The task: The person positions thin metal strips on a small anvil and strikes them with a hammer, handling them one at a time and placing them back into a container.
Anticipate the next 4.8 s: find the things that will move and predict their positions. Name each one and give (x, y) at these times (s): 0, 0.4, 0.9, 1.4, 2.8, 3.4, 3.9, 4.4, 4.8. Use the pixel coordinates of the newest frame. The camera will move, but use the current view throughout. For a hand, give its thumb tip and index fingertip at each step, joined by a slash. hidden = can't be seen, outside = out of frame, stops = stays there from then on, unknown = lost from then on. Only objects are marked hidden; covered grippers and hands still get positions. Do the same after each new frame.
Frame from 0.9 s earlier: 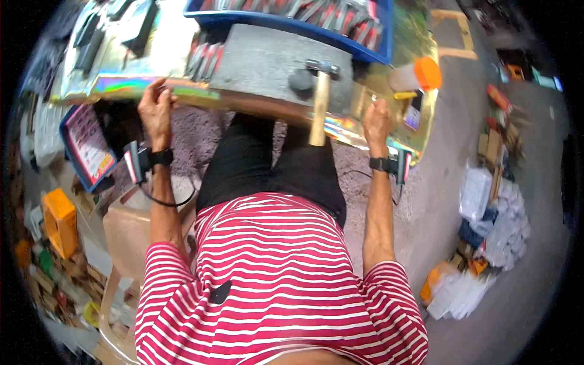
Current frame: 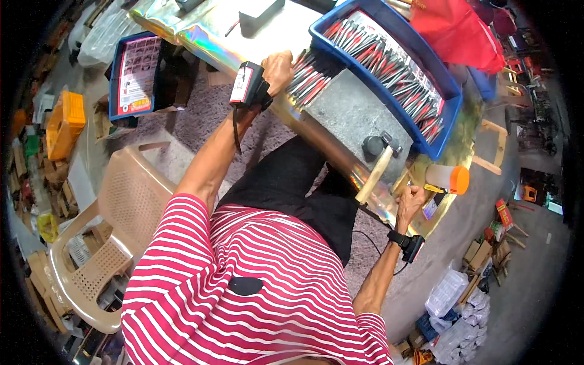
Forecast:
thin red and black metal strip tool: hidden hidden hidden (310, 74) (352, 138) (351, 130) (361, 124) (380, 104) (388, 95)
small silver metal clip: hidden (409, 185) (409, 187) (403, 176) (364, 166) (363, 162) (367, 161) hidden hidden
left hand: (290, 67)/(288, 58) (285, 66)/(284, 60) (287, 64)/(286, 57) (310, 81)/(313, 78) (359, 143)/(360, 148) (364, 152)/(364, 141) (371, 143)/(372, 140) (386, 119)/(388, 116) (393, 109)/(394, 108)
right hand: (407, 185)/(408, 189) (408, 188)/(409, 189) (413, 191)/(413, 190) (405, 176)/(407, 173) (371, 173)/(372, 163) (366, 167)/(370, 160) (371, 160)/(376, 154) (388, 150)/(391, 142) (390, 180)/(391, 176)

